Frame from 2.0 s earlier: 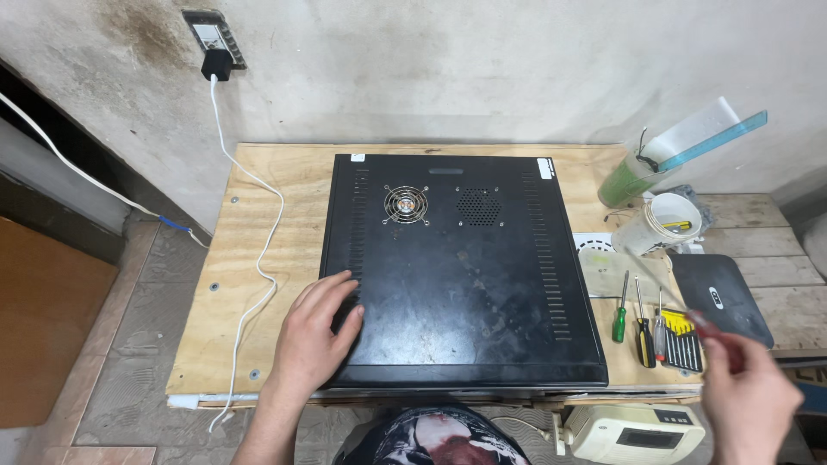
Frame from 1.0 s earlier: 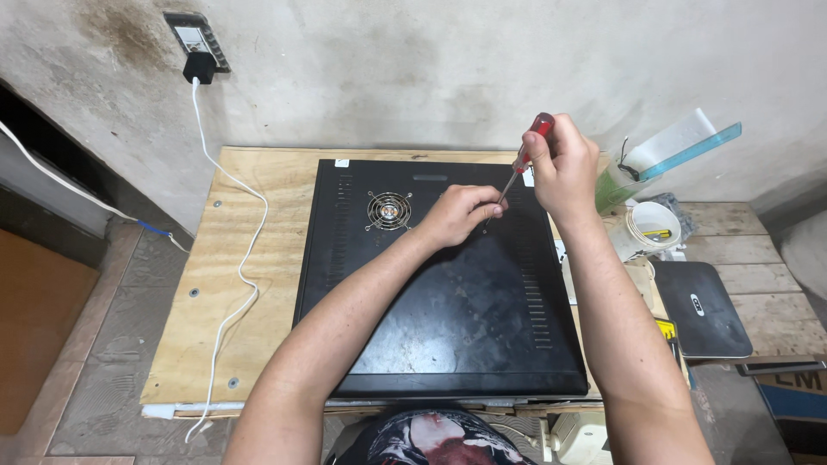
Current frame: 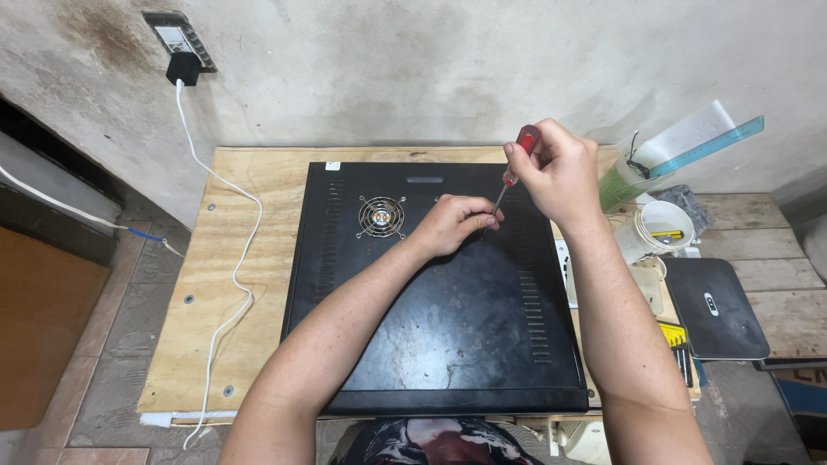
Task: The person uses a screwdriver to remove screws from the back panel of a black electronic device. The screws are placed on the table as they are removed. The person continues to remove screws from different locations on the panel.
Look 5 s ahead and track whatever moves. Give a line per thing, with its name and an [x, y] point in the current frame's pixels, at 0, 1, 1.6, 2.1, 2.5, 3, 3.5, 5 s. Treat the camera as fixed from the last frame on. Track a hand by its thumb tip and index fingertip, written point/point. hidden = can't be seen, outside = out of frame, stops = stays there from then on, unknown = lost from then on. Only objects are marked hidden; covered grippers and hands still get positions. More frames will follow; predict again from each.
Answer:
right hand: [508, 142]/[523, 154] [506, 160]/[512, 121] [522, 158]/[509, 133] [508, 159]/[512, 132] [534, 153]/[512, 141] [518, 147]/[526, 129] [521, 156]/[517, 119] [516, 149]/[527, 128]

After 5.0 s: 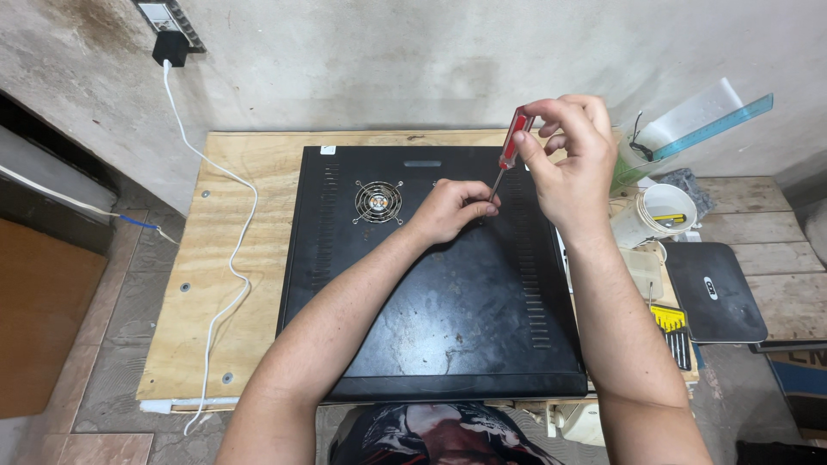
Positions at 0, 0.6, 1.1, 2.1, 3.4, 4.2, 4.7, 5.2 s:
red-handled screwdriver: [507, 159] [506, 160] [504, 160] [526, 172] [511, 164] stops
right hand: [519, 129]/[530, 107] [527, 131]/[517, 101] [521, 135]/[516, 97] [522, 128]/[525, 125] [514, 133]/[536, 100] [509, 134]/[522, 103] stops

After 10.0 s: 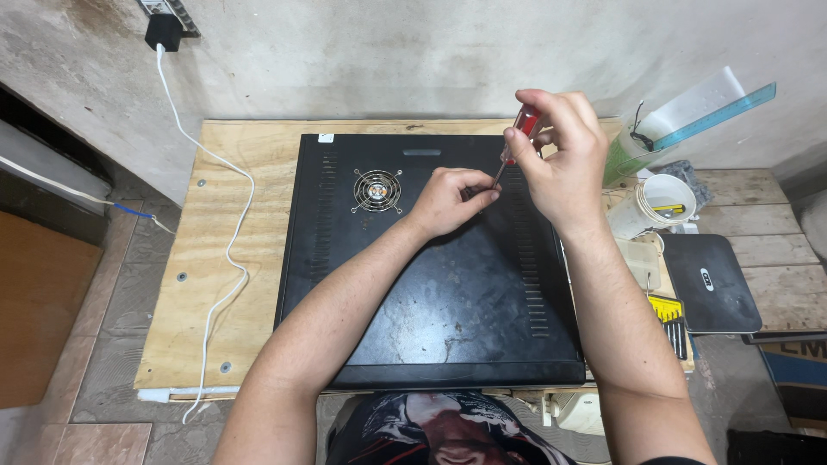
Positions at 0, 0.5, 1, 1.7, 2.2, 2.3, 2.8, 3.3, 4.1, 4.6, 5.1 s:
red-handled screwdriver: [509, 154] [515, 153] [513, 150] [513, 150] [513, 150] [513, 150] [516, 149] [519, 147] [538, 143] [535, 165] [525, 195]
left hand: [498, 192]/[501, 189] [495, 193]/[501, 187] [499, 195]/[493, 192] [494, 198]/[497, 192] [495, 199]/[498, 192] [495, 198]/[498, 192] [495, 197]/[498, 190] [479, 213]/[500, 191] [488, 206]/[482, 206] [502, 190]/[503, 172] [502, 192]/[494, 180]
right hand: [512, 124]/[523, 92] [528, 132]/[521, 88] [522, 125]/[528, 85] [522, 127]/[523, 92] [518, 124]/[524, 91] [519, 123]/[524, 92] [523, 120]/[527, 89] [526, 118]/[532, 88] [556, 104]/[561, 76] [519, 164]/[511, 145] [500, 202]/[496, 188]

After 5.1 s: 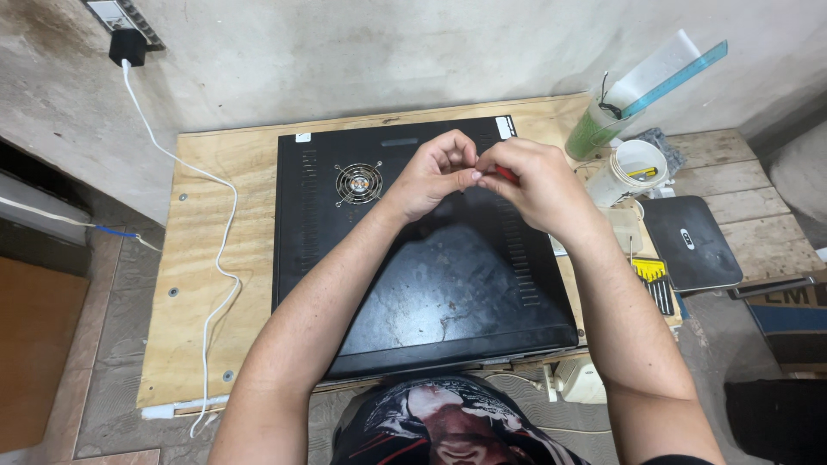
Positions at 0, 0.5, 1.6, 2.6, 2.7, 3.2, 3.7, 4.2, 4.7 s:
red-handled screwdriver: [505, 173] [584, 192] hidden [496, 99] [486, 102] [482, 102] [471, 107] [454, 89] [457, 94]
left hand: [483, 174]/[474, 162] [489, 182]/[491, 173] [406, 155]/[410, 137] [417, 156]/[423, 149] [420, 152]/[426, 146] [453, 151]/[463, 144] [459, 154]/[466, 150] [457, 152]/[461, 148] [457, 154]/[459, 146]
right hand: [482, 183]/[477, 170] [560, 196]/[558, 187] [566, 290]/[564, 285] [506, 30]/[506, 46] [497, 33]/[494, 50] [490, 41]/[486, 57] [473, 42]/[471, 60] [454, 43]/[475, 39] [454, 61]/[448, 36]

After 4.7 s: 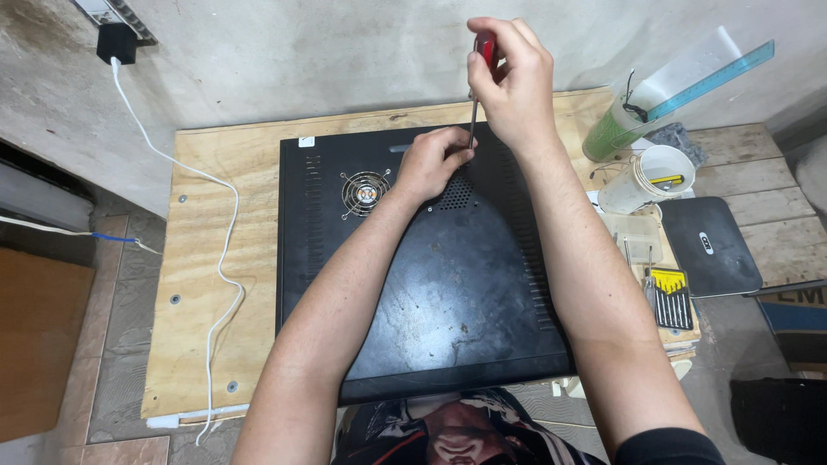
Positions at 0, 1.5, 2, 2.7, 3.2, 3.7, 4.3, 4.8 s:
left hand: [472, 154]/[474, 145] [473, 150]/[477, 143] [475, 150]/[478, 142] [474, 147]/[477, 141] [471, 146]/[474, 141] [473, 147]/[476, 139] [467, 167]/[475, 150] [467, 157]/[466, 161]
right hand: [474, 57]/[469, 29] [470, 49]/[477, 16] [473, 50]/[477, 16] [472, 50]/[477, 18] [469, 52]/[473, 24] [475, 47]/[480, 23] [481, 44]/[489, 18] [489, 36]/[499, 12]

